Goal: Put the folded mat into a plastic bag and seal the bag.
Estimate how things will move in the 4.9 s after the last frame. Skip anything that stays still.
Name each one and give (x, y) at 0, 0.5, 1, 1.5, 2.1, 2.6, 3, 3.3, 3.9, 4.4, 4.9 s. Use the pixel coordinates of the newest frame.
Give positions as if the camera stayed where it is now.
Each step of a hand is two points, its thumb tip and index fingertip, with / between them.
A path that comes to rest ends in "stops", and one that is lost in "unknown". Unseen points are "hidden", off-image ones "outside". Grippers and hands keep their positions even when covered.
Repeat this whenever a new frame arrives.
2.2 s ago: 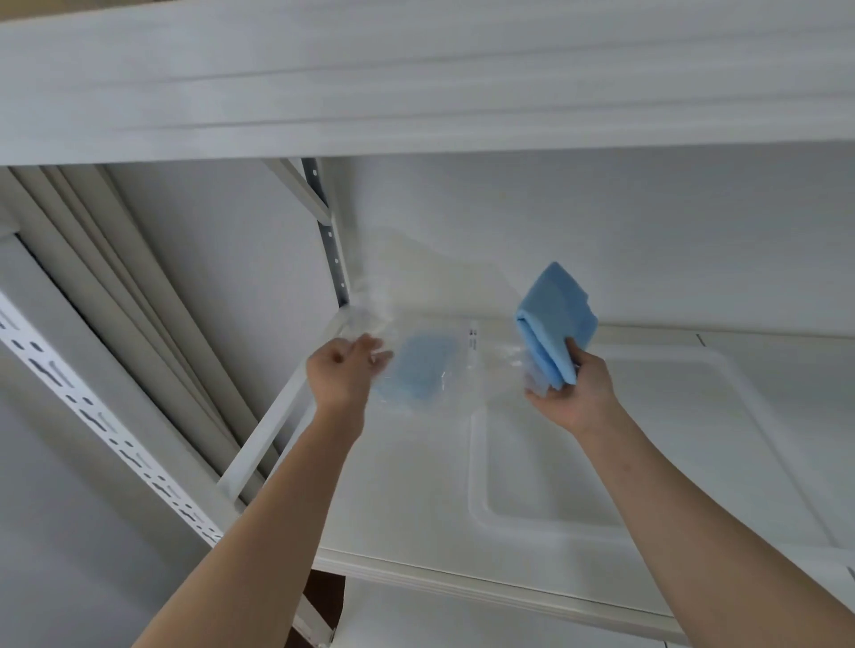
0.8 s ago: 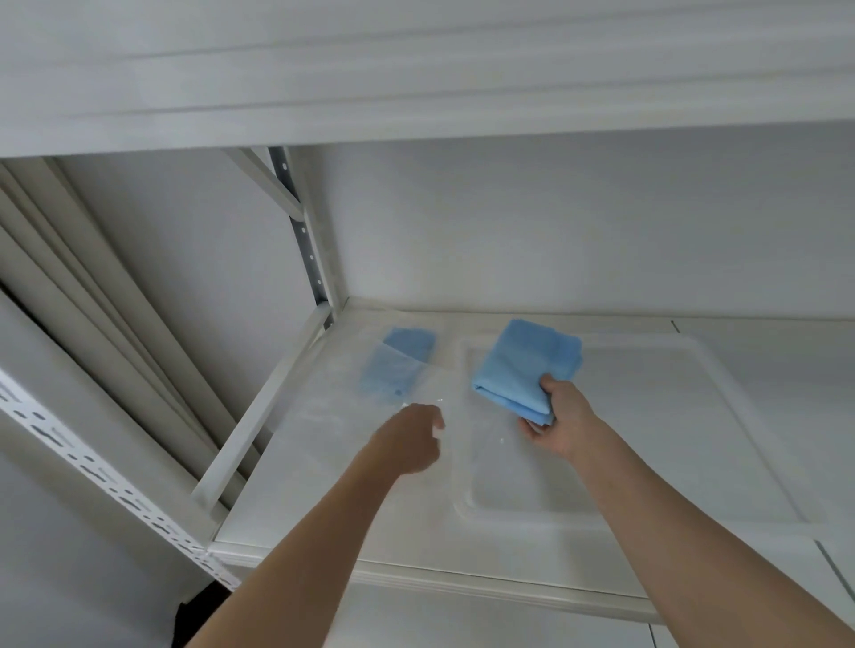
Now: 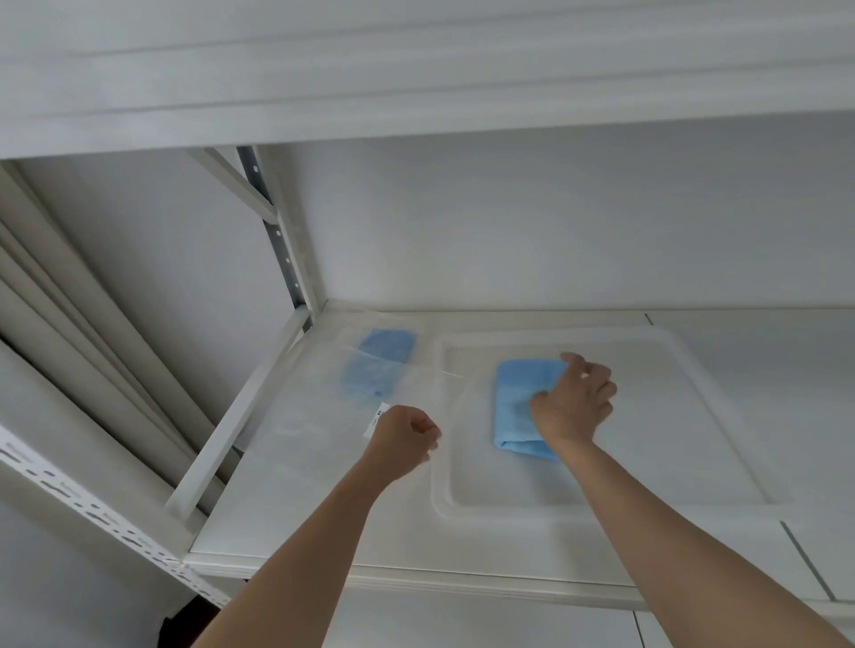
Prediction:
folded blue mat: (526, 404) (541, 397) (541, 397) (541, 397) (541, 397) (541, 397) (535, 405) (530, 412) (517, 369) (488, 371) (468, 395)
clear plastic bag with white label: (391, 408) (360, 420) (356, 424) (361, 423) (362, 417) (401, 366) (391, 346) (395, 355) (378, 355) (373, 357) (400, 353)
left hand: (431, 431)/(434, 441) (423, 439)/(416, 444) (449, 415)/(426, 423) (441, 402)/(434, 407) (433, 426)/(435, 421) (398, 421)/(411, 398) (391, 395)/(417, 377) (430, 410)/(418, 371) (414, 421)/(396, 362) (414, 423)/(398, 361) (419, 427)/(436, 362)
right hand: (549, 397)/(565, 360) (460, 384)/(459, 403) (443, 404)/(442, 408) (438, 382)/(448, 392) (449, 388)/(457, 395) (487, 383)/(489, 394) (533, 400)/(582, 411) (522, 413)/(551, 420) (530, 363)/(534, 362) (505, 365)/(494, 370) (478, 385)/(478, 385)

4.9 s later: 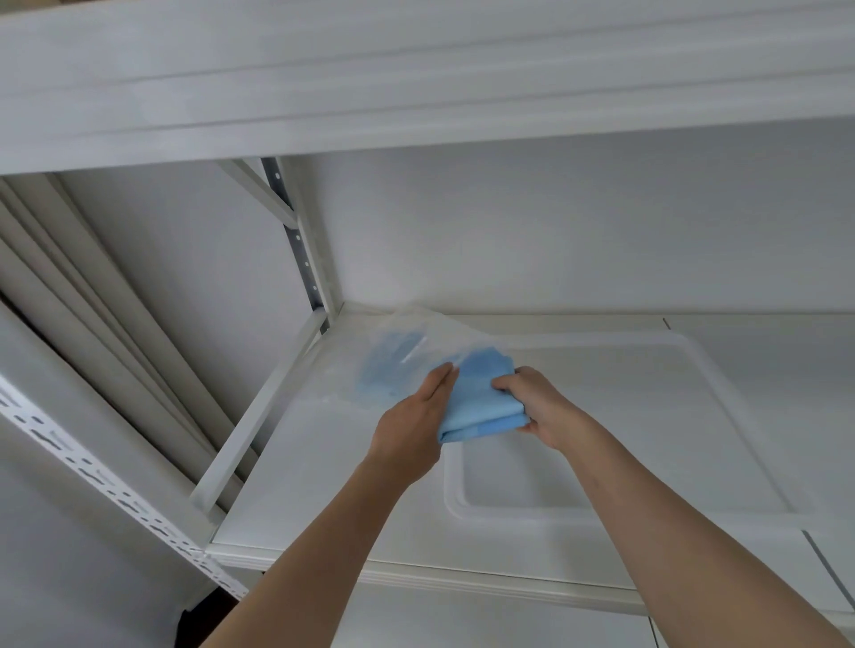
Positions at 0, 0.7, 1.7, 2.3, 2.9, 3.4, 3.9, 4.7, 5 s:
folded blue mat: (481, 395) (487, 360) (436, 365) (441, 359) (444, 362) (450, 363) (455, 364) (463, 363) (474, 375)
clear plastic bag with white label: (414, 354) (438, 340) (419, 363) (440, 368) (445, 394) (462, 421) (463, 402) (466, 405) (470, 377)
left hand: (432, 427)/(450, 363) (444, 413)/(463, 373) (463, 384)/(470, 396) (467, 405)/(467, 408) (429, 422)/(411, 435) (436, 492)/(433, 489) (409, 457)/(400, 459) (459, 381)/(447, 375) (464, 344)/(463, 332)
right hand: (491, 386)/(491, 387) (513, 367)/(522, 360) (462, 405)/(441, 388) (456, 414)/(453, 405) (491, 421)/(494, 458) (534, 433)/(555, 454) (547, 441)/(563, 449) (516, 393)/(519, 390) (490, 334)/(489, 336)

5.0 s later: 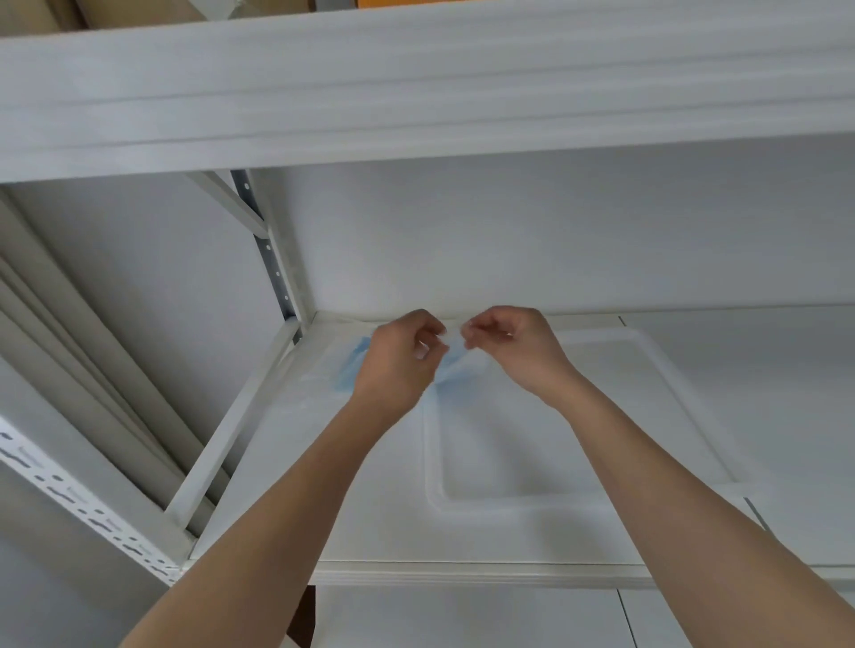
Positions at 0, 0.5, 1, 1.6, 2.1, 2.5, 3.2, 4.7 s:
folded blue mat: (452, 370) (446, 401) (446, 437) stops
clear plastic bag with white label: (448, 374) (423, 359) (422, 412) (419, 413) (416, 415) (416, 412) (424, 412) (425, 412)
left hand: (440, 343)/(440, 331) (422, 280)/(421, 288) (415, 341)/(414, 346) (412, 343)/(405, 352) (404, 351)/(396, 358) (405, 348)/(395, 355) (403, 358)/(394, 364) (377, 361)/(372, 365)
right hand: (464, 333)/(464, 334) (443, 270)/(444, 273) (428, 329)/(431, 335) (416, 332)/(419, 346) (406, 336)/(411, 345) (412, 326)/(417, 332) (414, 336)/(400, 345) (412, 341)/(402, 343)

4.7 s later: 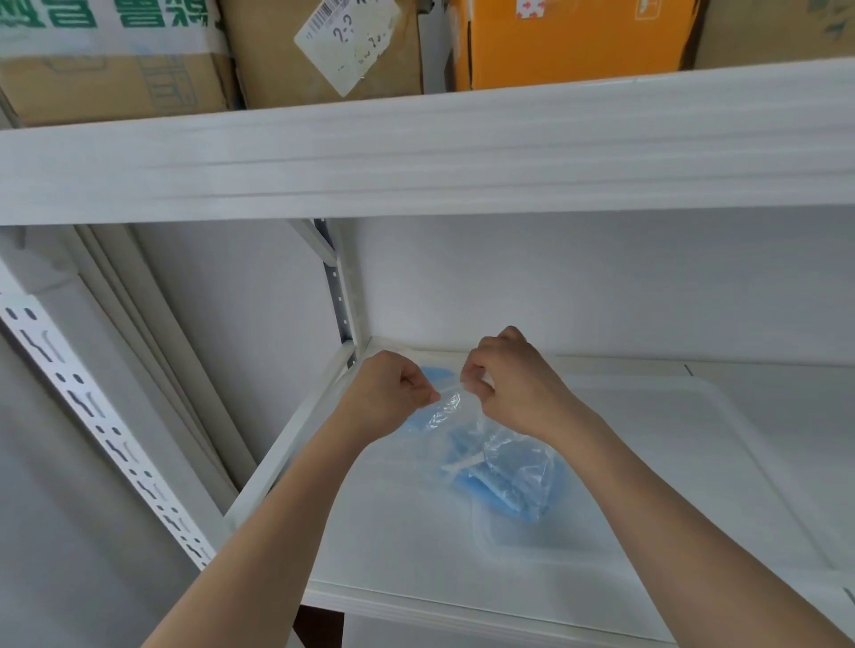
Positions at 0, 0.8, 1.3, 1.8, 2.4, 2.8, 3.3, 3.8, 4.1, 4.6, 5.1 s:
folded blue mat: (505, 474) (504, 483) (500, 482) (501, 488) (496, 482) (496, 486) (499, 498) (503, 501) (497, 479) (497, 459) (483, 529)
clear plastic bag with white label: (481, 448) (480, 460) (476, 458) (477, 464) (477, 458) (474, 462) (478, 471) (483, 471) (472, 450) (469, 415) (470, 491)
left hand: (437, 392)/(432, 396) (443, 396)/(436, 403) (425, 393)/(425, 398) (419, 394)/(413, 398) (418, 393)/(419, 398) (395, 388)/(397, 394) (415, 392)/(415, 400) (402, 405)/(412, 410) (372, 390)/(377, 397) (385, 356)/(371, 359) (429, 428)/(447, 434)
right hand: (472, 375)/(462, 376) (443, 388)/(443, 393) (454, 384)/(452, 385) (450, 384)/(446, 389) (438, 389)/(430, 395) (447, 382)/(435, 384) (427, 396)/(431, 402) (424, 397)/(426, 394) (467, 396)/(522, 334) (522, 399)/(507, 421) (545, 355)/(514, 373)

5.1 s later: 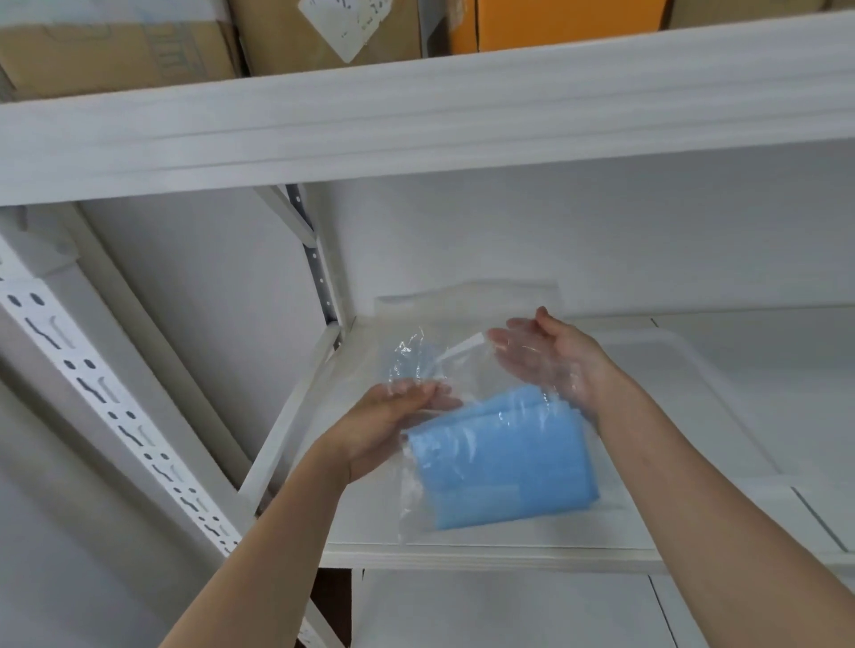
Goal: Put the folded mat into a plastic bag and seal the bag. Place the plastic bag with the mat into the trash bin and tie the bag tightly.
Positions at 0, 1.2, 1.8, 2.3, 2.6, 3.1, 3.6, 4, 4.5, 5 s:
folded blue mat: (502, 460) (668, 375) outside outside outside outside stops
clear plastic bag with white label: (486, 430) outside outside outside outside (841, 379) stops
zip bag containing a blue mat: (407, 367) (407, 367) (407, 367) (407, 367) (407, 367) (407, 367) (407, 367) (407, 367) (400, 399) (398, 415)
left hand: (437, 385)/(452, 390) (689, 320)/(687, 321) outside/(846, 378) outside (849, 375)/outside (610, 371)/(621, 386) (453, 387)/(447, 399) (432, 383)/(417, 396) (399, 422)/(386, 417) (364, 454)/(368, 440)
right hand: (535, 311)/(508, 329) outside/(834, 340) outside outside outside (698, 381)/(698, 353) (553, 390)/(553, 374) (518, 399)/(516, 384) (510, 388)/(510, 376) (487, 372)/(486, 393)

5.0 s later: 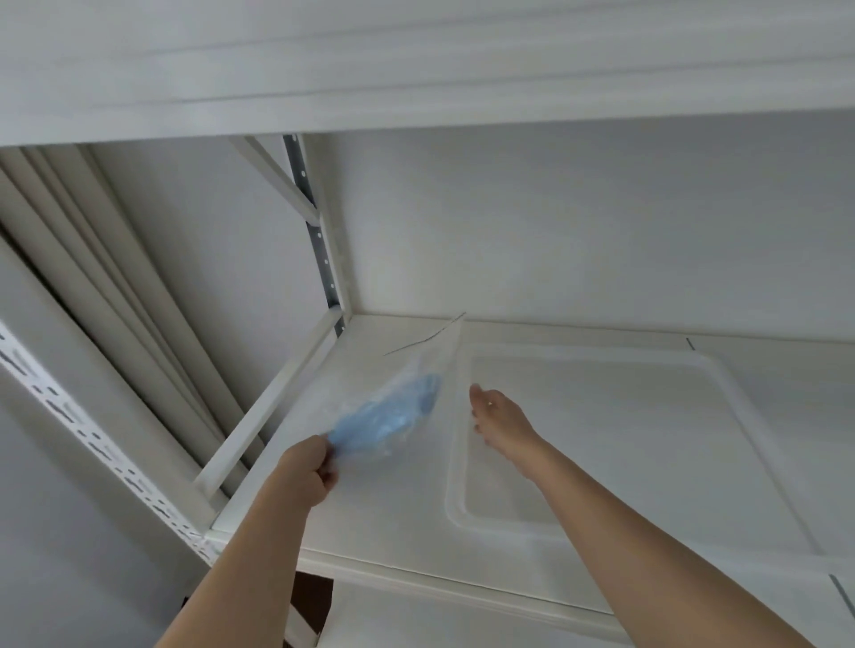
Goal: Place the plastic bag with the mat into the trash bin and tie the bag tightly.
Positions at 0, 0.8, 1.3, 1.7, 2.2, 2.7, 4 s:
zip bag containing a blue mat: (385, 413) (384, 462) (372, 460) (367, 460) (363, 459) (368, 463) (367, 467)
left hand: (333, 452)/(338, 438) (366, 405)/(366, 391) (487, 392)/(451, 390) (463, 405)/(469, 411) (476, 420)/(471, 424) (492, 410)/(485, 415) (482, 408)/(476, 411)
right hand: (473, 383)/(472, 404) (460, 410)/(456, 413) (464, 429)/(460, 429) (487, 404)/(482, 408) (477, 392)/(477, 401) (493, 400)/(484, 406) (491, 397)/(489, 400)

